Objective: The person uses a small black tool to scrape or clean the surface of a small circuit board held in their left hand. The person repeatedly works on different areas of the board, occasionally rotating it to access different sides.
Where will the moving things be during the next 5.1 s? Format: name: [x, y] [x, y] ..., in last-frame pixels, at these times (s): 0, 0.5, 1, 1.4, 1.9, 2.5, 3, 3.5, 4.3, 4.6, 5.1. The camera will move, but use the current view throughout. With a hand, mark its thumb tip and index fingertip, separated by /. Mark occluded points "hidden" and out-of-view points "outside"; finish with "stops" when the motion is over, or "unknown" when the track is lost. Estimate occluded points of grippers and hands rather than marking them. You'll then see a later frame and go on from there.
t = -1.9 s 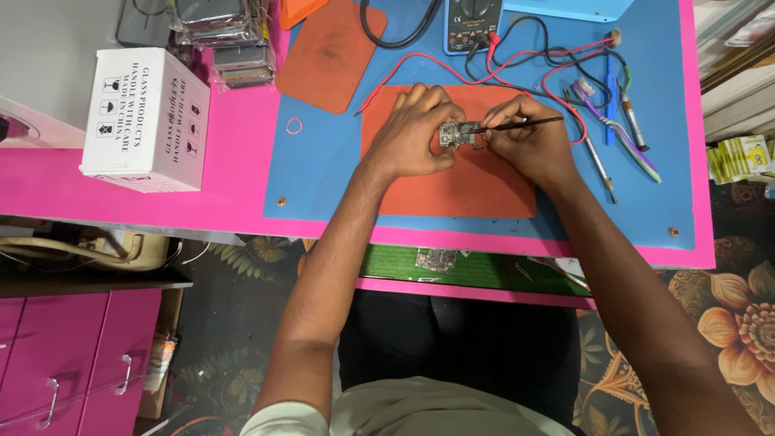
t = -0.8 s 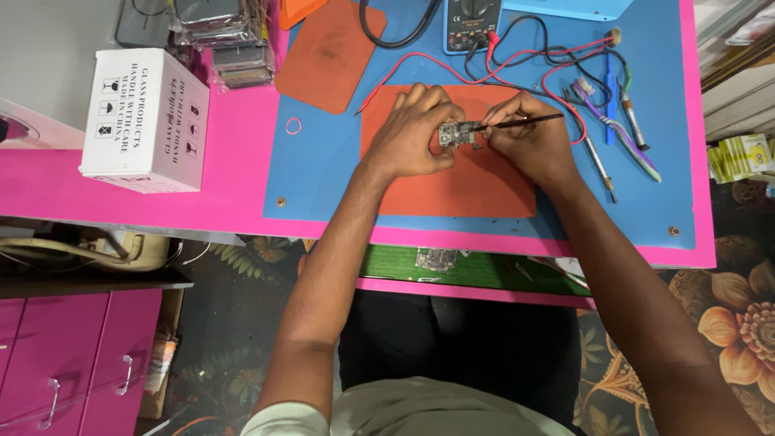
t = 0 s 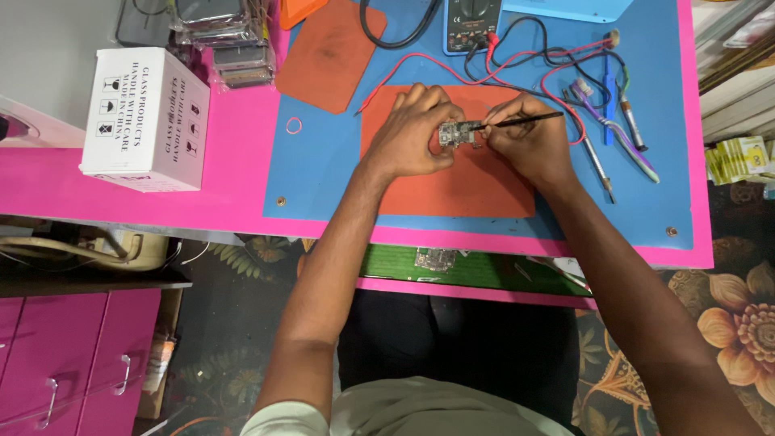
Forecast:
thin black scraping tool: [519, 121] [520, 123] [519, 122] [517, 122] [519, 125] [518, 125] [517, 125] [512, 128] [509, 130] stops
left hand: [445, 158]/[455, 126] [446, 158]/[456, 125] [445, 158]/[455, 126] [446, 158]/[456, 125] [445, 160]/[455, 126] [444, 159]/[455, 126] [445, 160]/[456, 126] [447, 156]/[460, 120] [444, 146]/[466, 110] stops
right hand: [489, 132]/[497, 123] [489, 133]/[496, 122] [488, 132]/[495, 121] [488, 131]/[495, 123] [487, 134]/[494, 124] [487, 133]/[495, 124] [487, 133]/[494, 125] [483, 139]/[489, 129] [483, 140]/[486, 129] stops

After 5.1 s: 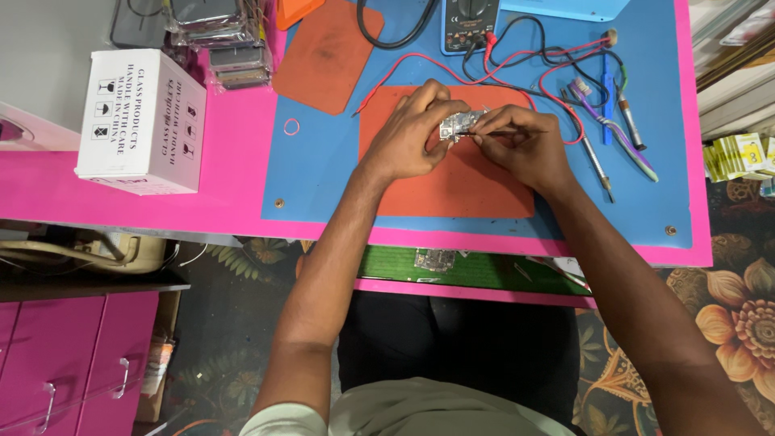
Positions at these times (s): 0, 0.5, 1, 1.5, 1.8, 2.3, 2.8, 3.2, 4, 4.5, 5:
left hand: [444, 146]/[466, 113] [443, 152]/[463, 117] [447, 158]/[461, 122] stops
right hand: [480, 140]/[481, 133] [482, 133]/[484, 123] [486, 130]/[500, 114] [484, 136]/[499, 120] [484, 134]/[498, 121] [482, 137]/[497, 122] [482, 136]/[497, 122] [482, 136]/[497, 121] [481, 137]/[496, 123] [482, 139]/[492, 127] [479, 140]/[489, 130]

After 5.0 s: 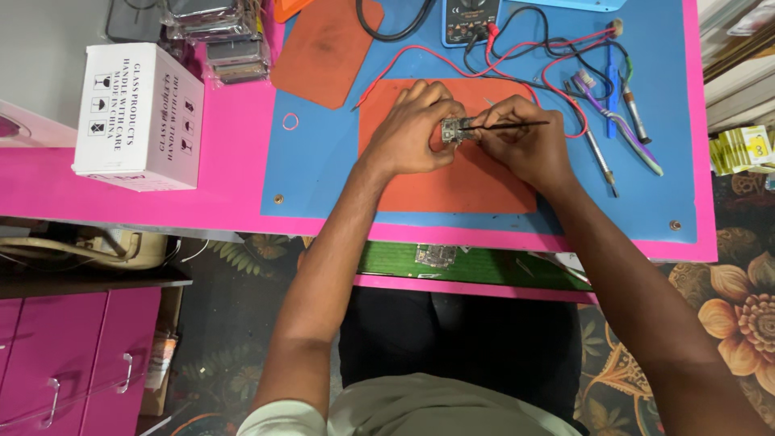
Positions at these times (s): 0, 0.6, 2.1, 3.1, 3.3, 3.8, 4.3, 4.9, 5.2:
thin black scraping tool: [504, 126] [499, 128] [506, 125] [512, 122] [521, 114] [525, 92] [518, 99] stops
right hand: [477, 135]/[488, 125] [479, 136]/[485, 127] [478, 136]/[490, 124] [482, 131]/[495, 119] [488, 119]/[501, 104] [506, 104]/[518, 86] [494, 112]/[506, 99] stops

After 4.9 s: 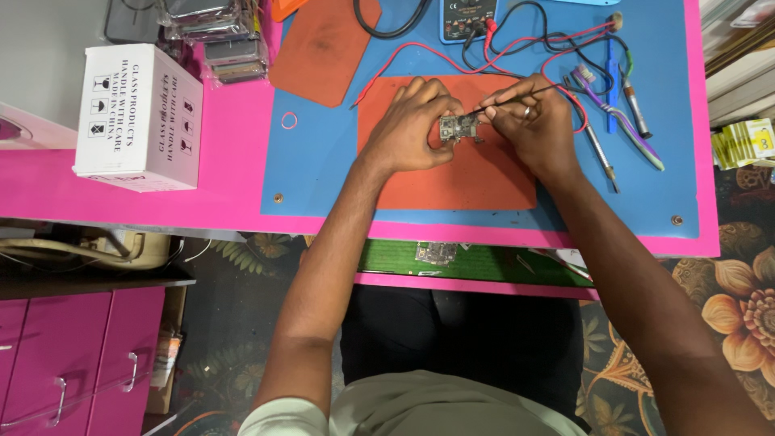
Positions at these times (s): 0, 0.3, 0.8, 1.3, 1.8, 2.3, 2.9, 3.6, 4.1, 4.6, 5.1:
thin black scraping tool: [512, 99] [517, 99] [515, 101] [510, 104] [520, 97] [519, 98] [531, 97] [537, 96] [540, 98] [533, 103] [528, 109]
left hand: [445, 151]/[457, 116] [446, 152]/[456, 117] [446, 150]/[456, 116] [446, 149]/[454, 117] [443, 150]/[454, 119] [444, 151]/[454, 117] [445, 150]/[453, 116] [442, 139]/[453, 102] stops
right hand: [491, 108]/[504, 97] [492, 109]/[505, 97] [491, 109]/[504, 99] [489, 111]/[496, 103] [493, 101]/[504, 96] [495, 105]/[508, 93] [505, 104]/[518, 94] [512, 102]/[524, 93] [513, 103]/[524, 96] [501, 106]/[515, 96] [495, 112]/[508, 107]

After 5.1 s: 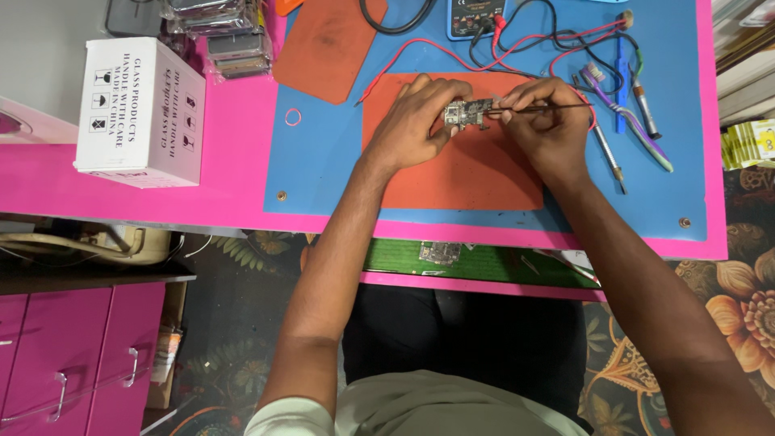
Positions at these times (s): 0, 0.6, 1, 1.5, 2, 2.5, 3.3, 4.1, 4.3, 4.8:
thin black scraping tool: [539, 108] [532, 110] [524, 120] [528, 121] [526, 119] stops
left hand: [450, 131]/[464, 95] [452, 132]/[461, 99] [459, 139]/[454, 109] [455, 135]/[458, 100] [449, 127]/[463, 89] [454, 126]/[464, 91] [454, 135]/[471, 106] stops
right hand: [505, 110]/[518, 105] [501, 109]/[515, 103] [494, 117]/[507, 112] [499, 120]/[512, 115] [495, 119]/[508, 113] stops

